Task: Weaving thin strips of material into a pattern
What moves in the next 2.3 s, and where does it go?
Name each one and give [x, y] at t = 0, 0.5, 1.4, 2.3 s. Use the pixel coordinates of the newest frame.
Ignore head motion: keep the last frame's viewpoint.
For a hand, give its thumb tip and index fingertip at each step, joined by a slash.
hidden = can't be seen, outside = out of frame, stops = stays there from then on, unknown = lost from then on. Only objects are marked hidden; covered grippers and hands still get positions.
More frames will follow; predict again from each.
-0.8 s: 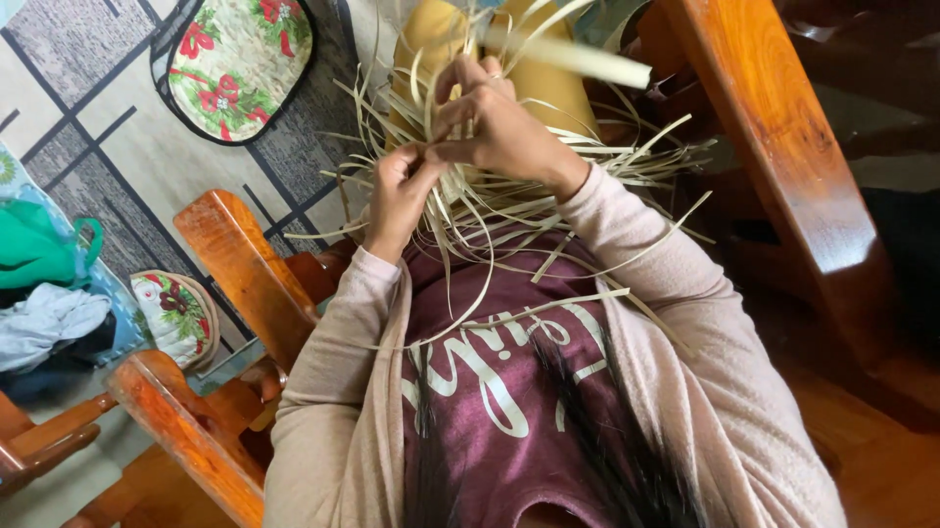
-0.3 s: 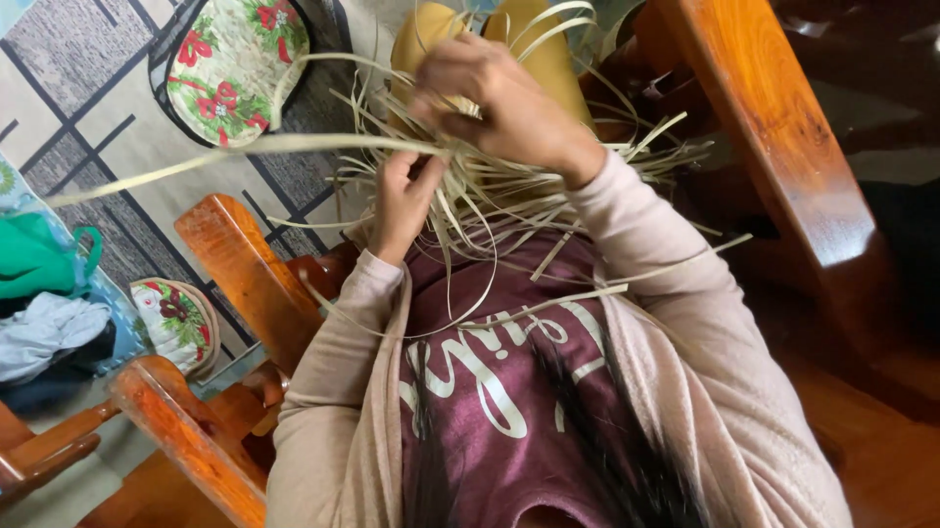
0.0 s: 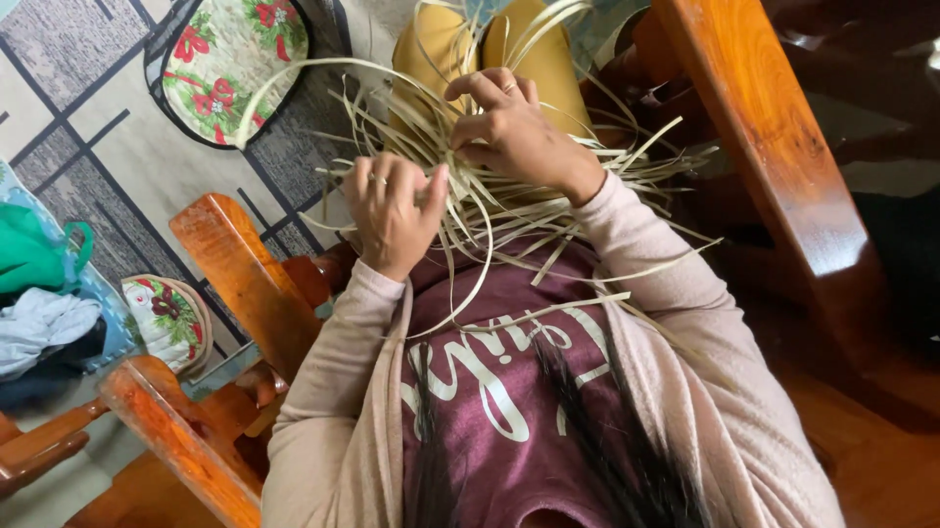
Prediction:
left hand: [445, 168]/[420, 184] [449, 157]/[432, 143] [451, 177]/[454, 177] [441, 162]/[446, 169]
right hand: [457, 158]/[462, 154] [457, 169]/[459, 160] [443, 156]/[456, 152] [472, 194]/[474, 179]

